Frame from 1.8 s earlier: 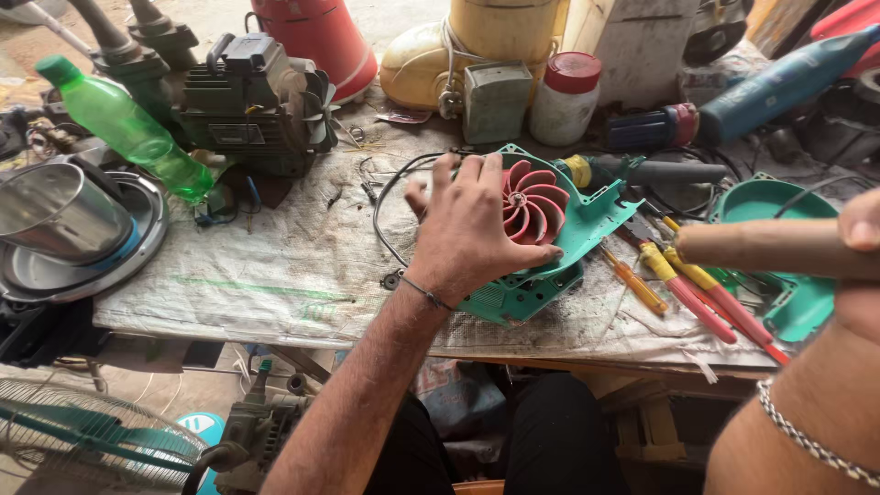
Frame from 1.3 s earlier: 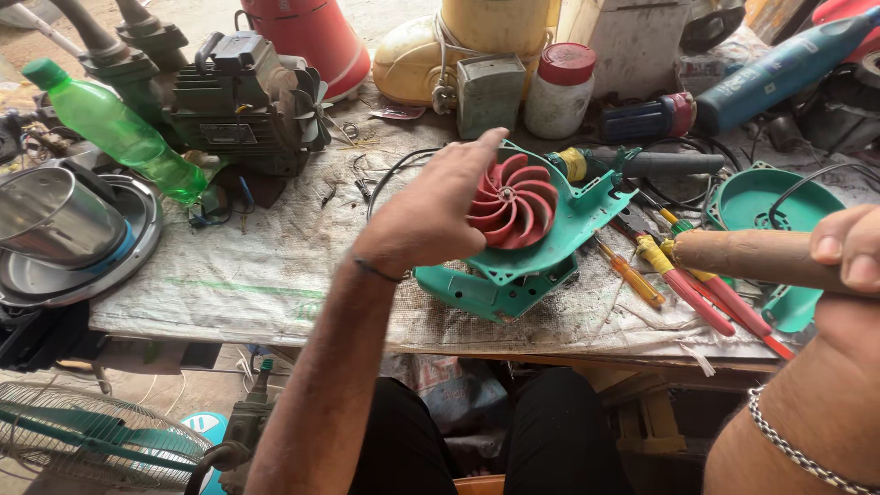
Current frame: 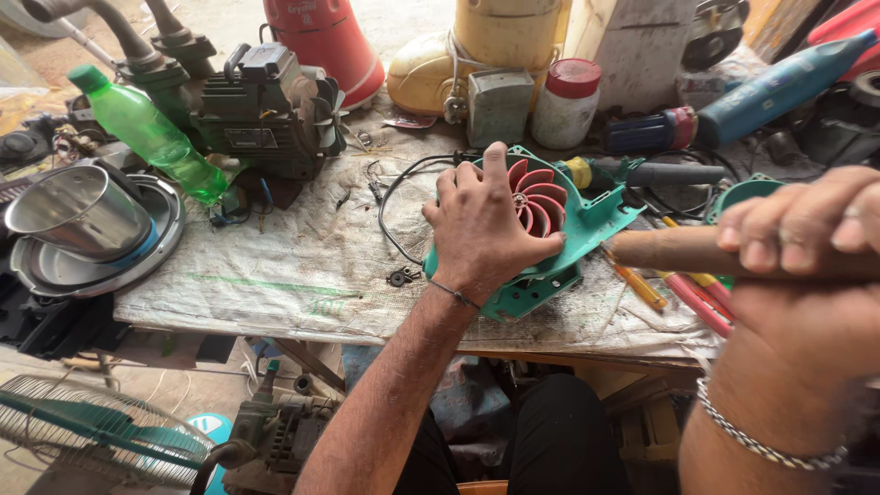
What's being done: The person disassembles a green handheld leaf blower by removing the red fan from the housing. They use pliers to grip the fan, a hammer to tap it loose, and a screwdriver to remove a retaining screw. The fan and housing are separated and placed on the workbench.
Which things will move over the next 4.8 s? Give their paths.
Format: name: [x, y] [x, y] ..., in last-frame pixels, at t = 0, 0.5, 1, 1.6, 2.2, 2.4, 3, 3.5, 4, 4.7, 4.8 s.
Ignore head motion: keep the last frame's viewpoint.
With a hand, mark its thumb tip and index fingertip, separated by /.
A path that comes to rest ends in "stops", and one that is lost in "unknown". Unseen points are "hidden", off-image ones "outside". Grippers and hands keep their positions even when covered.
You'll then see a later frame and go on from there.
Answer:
wooden-handled hammer: [777, 254] [788, 209] [763, 179] [731, 138] [727, 169] [730, 143] [783, 187] [722, 160] [711, 139] [706, 148] [712, 151]
red fan impeller: [521, 201] [534, 192] [523, 192] [536, 204] [533, 209] [527, 218] [507, 221] [522, 214] [523, 211] [540, 223] [539, 222]
green blower housing with motor: [533, 237] [535, 214] [521, 214] [537, 227] [534, 239] [535, 245] [524, 248] [528, 246] [530, 243] [543, 252] [544, 253]
left hand: [555, 240]/[499, 151] [563, 217]/[521, 137] [548, 218]/[505, 139] [559, 234]/[521, 148] [554, 249]/[515, 159] [556, 255]/[514, 164] [496, 268]/[490, 140] [560, 259]/[498, 131] [556, 253]/[482, 138] [589, 286]/[505, 176] [592, 287]/[510, 181]
right hand: [787, 259]/[801, 268] [766, 188]/[755, 209] [838, 168]/[816, 199] [708, 114]/[702, 144] [774, 108]/[763, 147] [707, 133]/[697, 162] [870, 112]/[841, 161] [809, 87]/[763, 150] [732, 77]/[724, 140] [717, 101]/[715, 149] [721, 102]/[721, 152]

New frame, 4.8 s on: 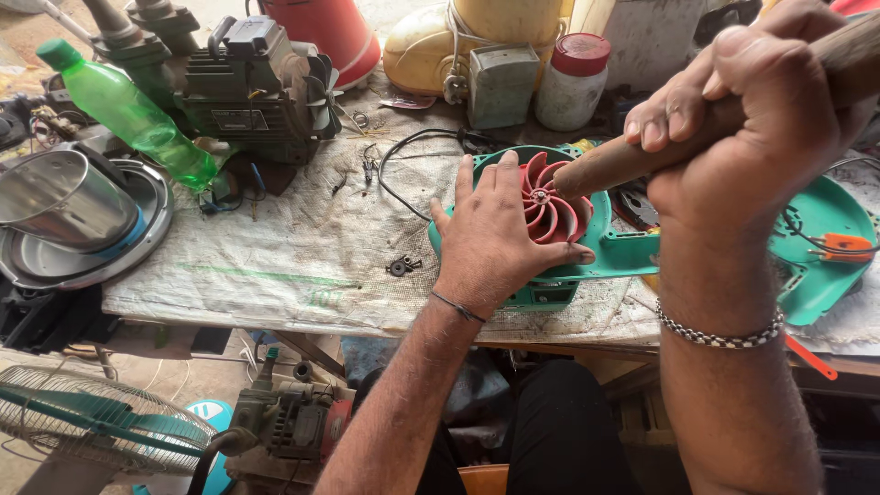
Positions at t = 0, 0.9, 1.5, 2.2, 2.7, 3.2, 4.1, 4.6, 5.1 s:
wooden-handled hammer: [729, 118] [804, 132] [759, 128] [767, 157] [822, 160] [814, 156] [835, 190] [811, 225] [836, 201]
red fan impeller: [542, 199] [547, 187] [543, 190] [550, 176] [532, 180] [534, 173] [524, 199] [530, 202] [532, 199]
green blower housing with motor: [547, 231] [533, 206] [531, 209] [527, 198] [526, 194] [525, 192] [531, 229] stops
left hand: [596, 266]/[512, 157] [566, 226]/[512, 123] [563, 224]/[510, 122] [569, 227]/[513, 124] [559, 216]/[499, 121] [557, 221]/[496, 119] [564, 263]/[492, 156] [566, 255]/[498, 176] [579, 266]/[503, 180]
right hand: [742, 65]/[739, 120] [871, 132]/[835, 184] [744, 87]/[714, 141] [768, 114]/[727, 164] [800, 100]/[751, 158] outside/[859, 168] outside outside/[877, 199] outside

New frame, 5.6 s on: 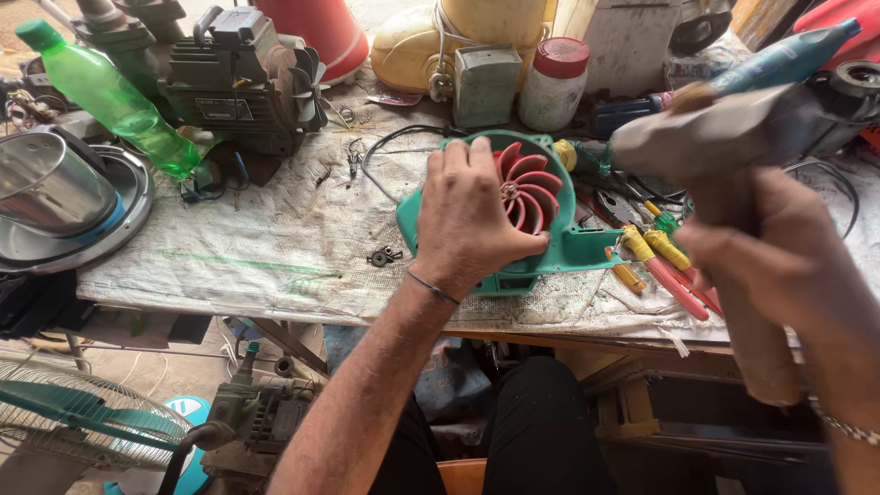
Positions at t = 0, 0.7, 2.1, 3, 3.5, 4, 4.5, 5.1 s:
wooden-handled hammer: [726, 206] [653, 207] [684, 232] stops
red fan impeller: [512, 190] [521, 173] [380, 138] [340, 225] [291, 198] [333, 222] stops
green blower housing with motor: [506, 217] [507, 188] [502, 209] [513, 220] [515, 218] [517, 229] [529, 227] [533, 201]
left hand: [543, 226]/[489, 160] [539, 208]/[491, 118] [382, 137]/[395, 129] [285, 213]/[312, 218] [293, 213]/[262, 201] [371, 232]/[335, 202] [480, 242]/[460, 216] [499, 267]/[505, 207]
right hand: [683, 230]/[688, 197] [601, 224]/[620, 195] [661, 243]/[667, 201] [526, 285]/[546, 261] [531, 284]/[553, 259] [517, 299]/[537, 281] [563, 266]/[598, 255] [563, 243]/[598, 197]

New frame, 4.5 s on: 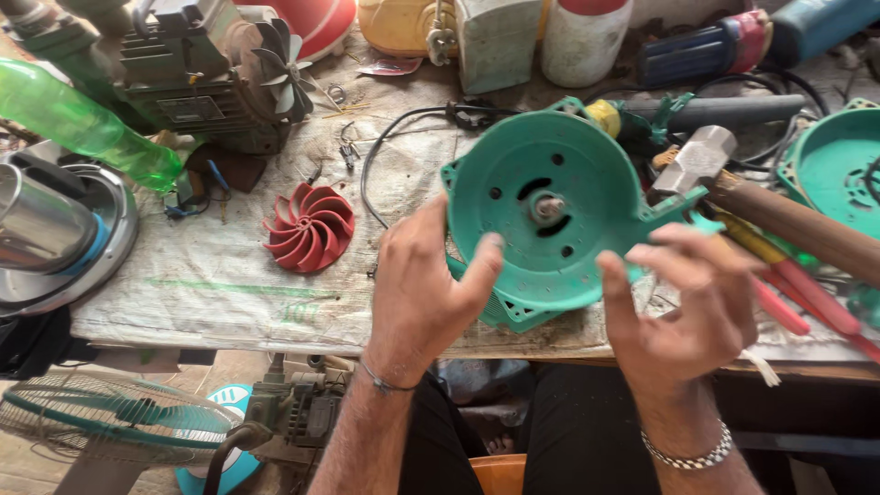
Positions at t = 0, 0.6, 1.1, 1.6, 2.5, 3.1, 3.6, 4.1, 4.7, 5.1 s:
green blower housing with motor: [547, 216] [551, 183] [561, 207] [571, 213] [573, 213] [572, 219] [576, 217] [575, 213] stops
left hand: [484, 240]/[460, 205] [511, 269]/[511, 198] [530, 264]/[508, 222] [532, 267]/[523, 243] [523, 264]/[515, 231] [527, 289]/[511, 250] [524, 281]/[512, 242] [526, 285]/[508, 245] [528, 290]/[514, 248] [510, 264]/[495, 231]
right hand: [593, 262]/[639, 245] [593, 229]/[640, 166] [586, 249]/[603, 235] [607, 244]/[612, 267] [570, 252]/[603, 234] [571, 263]/[602, 249] [569, 258]/[606, 243] [566, 262]/[588, 256] [561, 265]/[609, 248] [572, 265]/[596, 254]

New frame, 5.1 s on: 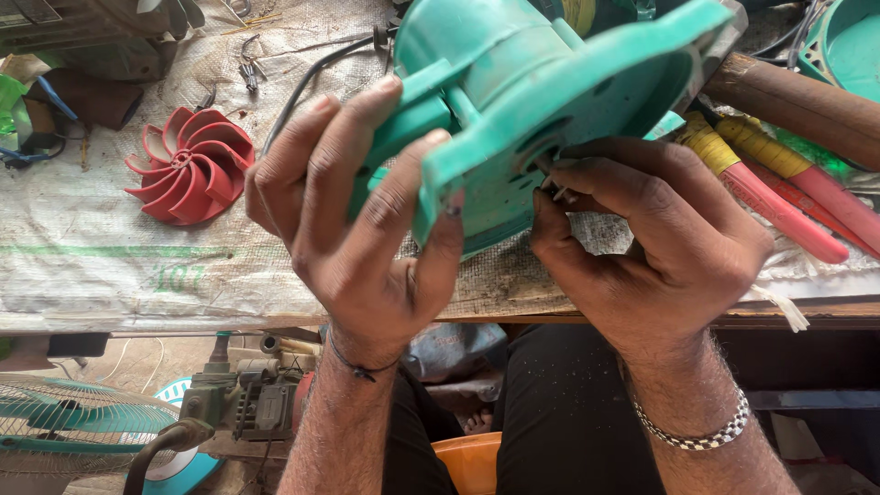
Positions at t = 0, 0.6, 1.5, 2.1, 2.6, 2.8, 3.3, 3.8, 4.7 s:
green blower housing with motor: [529, 110] [496, 112] [502, 115] [491, 98] [443, 75] [414, 67] [434, 81] [495, 117] [493, 113]
small metal washer: [550, 180] [585, 147] [580, 162] hidden hidden hidden hidden hidden [708, 101]
left hand: [456, 186]/[437, 146] [381, 127]/[365, 75] [381, 125]/[372, 94] [375, 114]/[365, 76] [315, 97]/[315, 56] [290, 96]/[279, 55] [301, 101]/[305, 63] [362, 126]/[361, 81] [363, 124]/[356, 75]
right hand: [536, 187]/[565, 166] [584, 153]/[612, 148] [560, 174]/[595, 152] [596, 159]/[611, 133] [619, 145]/[645, 112] [614, 152]/[628, 123] [681, 124]/[703, 113] [716, 130]/[749, 115] [697, 131]/[731, 100]

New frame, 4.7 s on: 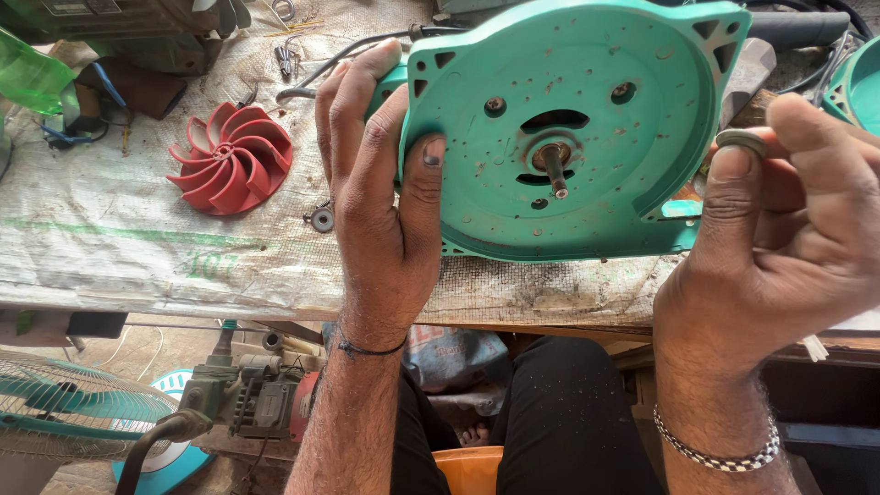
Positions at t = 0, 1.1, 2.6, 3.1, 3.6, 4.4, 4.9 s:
green blower housing with motor: [553, 138] [547, 136] [530, 77] [516, 68] stops
small metal washer: [740, 140] [717, 142] [713, 139] [603, 169] [535, 202] [308, 231] [308, 234]
left hand: [435, 138]/[430, 95] [426, 136]/[426, 97] [434, 128]/[409, 74] [511, 172]/[469, 110] [522, 209]/[519, 192] [302, 224]/[291, 221] [522, 186]/[498, 103]
right hand: [728, 166]/[760, 142] [708, 158]/[722, 149] [703, 158]/[732, 148] [603, 177]/[624, 165] [560, 201]/[560, 195] [612, 155]/[624, 158] [778, 116]/[810, 99]

